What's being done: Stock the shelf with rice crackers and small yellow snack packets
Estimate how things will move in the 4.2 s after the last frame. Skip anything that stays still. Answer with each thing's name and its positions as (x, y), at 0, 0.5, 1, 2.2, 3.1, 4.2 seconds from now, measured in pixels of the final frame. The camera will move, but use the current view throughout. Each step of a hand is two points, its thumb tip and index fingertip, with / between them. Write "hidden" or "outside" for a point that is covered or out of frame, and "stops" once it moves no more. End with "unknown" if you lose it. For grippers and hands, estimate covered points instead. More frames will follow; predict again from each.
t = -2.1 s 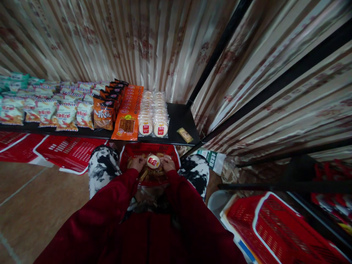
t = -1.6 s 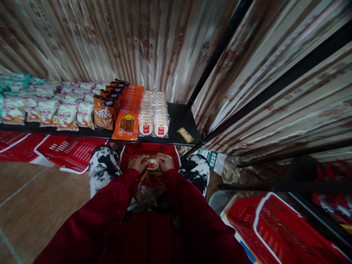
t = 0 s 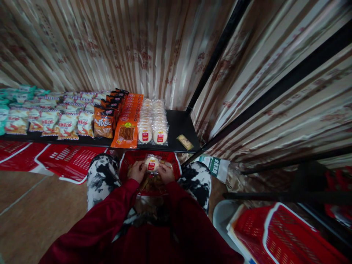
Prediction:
round rice cracker packet with red label: (152, 164) (157, 154) (161, 144) (160, 140) stops
left hand: (145, 165)/(146, 163) (150, 154)/(151, 152) (153, 145)/(153, 143) (154, 142)/(154, 140) (156, 143)/(154, 139) (157, 145)/(157, 144)
right hand: (157, 167)/(156, 166) (162, 157)/(162, 154) (163, 148)/(164, 144) (164, 144)/(166, 141) (164, 143)/(167, 138) (164, 142)/(166, 138)

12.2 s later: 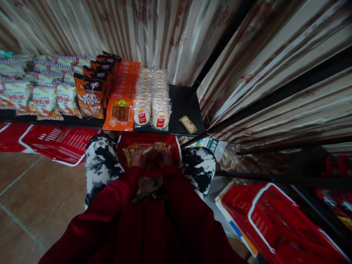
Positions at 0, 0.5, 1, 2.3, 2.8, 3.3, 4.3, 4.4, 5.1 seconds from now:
round rice cracker packet with red label: (150, 150) (148, 150) (148, 152) (144, 151) (145, 155) (147, 152) (143, 129) (143, 127) (144, 121)

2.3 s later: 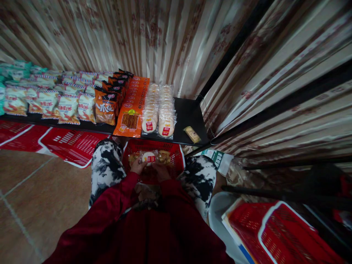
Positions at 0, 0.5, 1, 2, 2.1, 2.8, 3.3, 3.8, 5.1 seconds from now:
round rice cracker packet with red label: (149, 158) (149, 162) (151, 159) (150, 136) (150, 134) (151, 129) (150, 128) (149, 127) (151, 122)
right hand: (151, 164)/(151, 163) (149, 168)/(153, 154) (150, 163)/(153, 154) (154, 147)/(156, 135) (155, 147)/(155, 135) (153, 142)/(155, 130) (152, 143)/(151, 132) (164, 135)/(163, 126) (164, 129)/(168, 121)

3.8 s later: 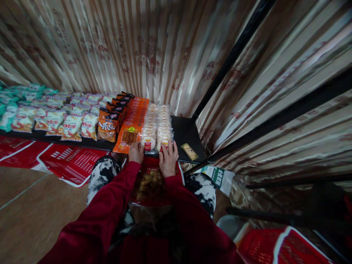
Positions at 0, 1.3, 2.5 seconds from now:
left hand: (143, 146)/(142, 144) (147, 146)/(148, 145) (153, 139)/(149, 131)
right hand: (162, 153)/(161, 144) (162, 146)/(166, 139) (158, 143)/(163, 133)

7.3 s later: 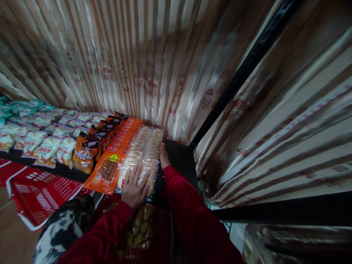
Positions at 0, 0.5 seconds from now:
right hand: (163, 142)/(160, 141) (170, 150)/(167, 145)

